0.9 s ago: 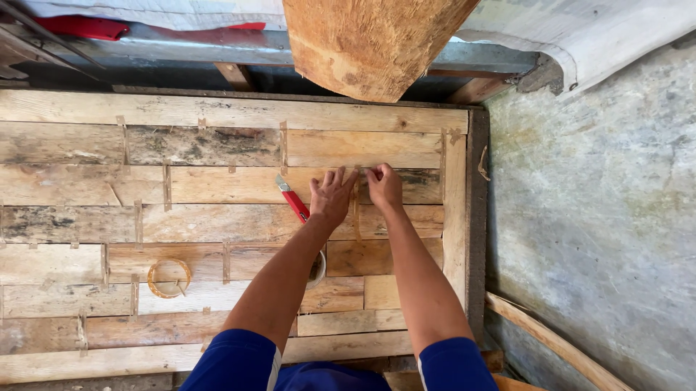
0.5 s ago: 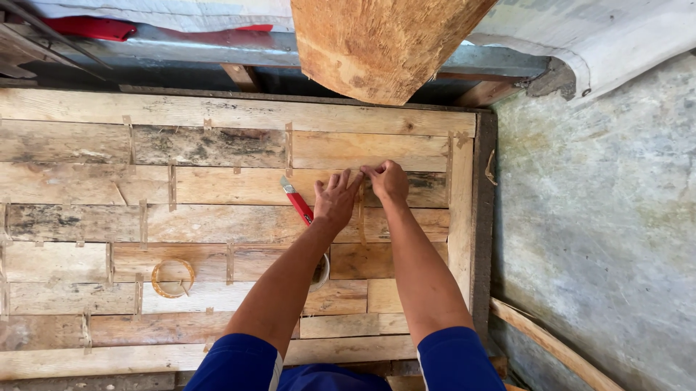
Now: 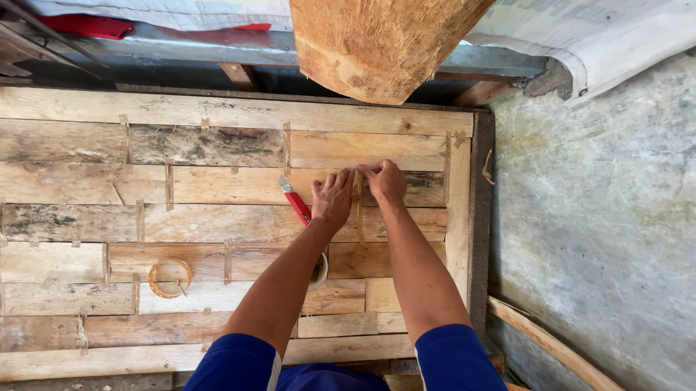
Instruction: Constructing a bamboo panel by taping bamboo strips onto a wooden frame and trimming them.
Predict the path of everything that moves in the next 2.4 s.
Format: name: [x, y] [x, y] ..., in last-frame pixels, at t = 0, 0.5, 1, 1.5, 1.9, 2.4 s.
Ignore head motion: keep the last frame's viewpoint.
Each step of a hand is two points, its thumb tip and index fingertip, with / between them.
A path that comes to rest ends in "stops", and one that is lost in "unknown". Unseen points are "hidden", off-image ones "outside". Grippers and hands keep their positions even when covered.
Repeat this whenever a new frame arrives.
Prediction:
right hand: [357, 167]/[376, 176] [360, 175]/[378, 175] [359, 187]/[377, 175] [359, 193]/[374, 174] [361, 192]/[376, 172] [360, 203]/[374, 175]

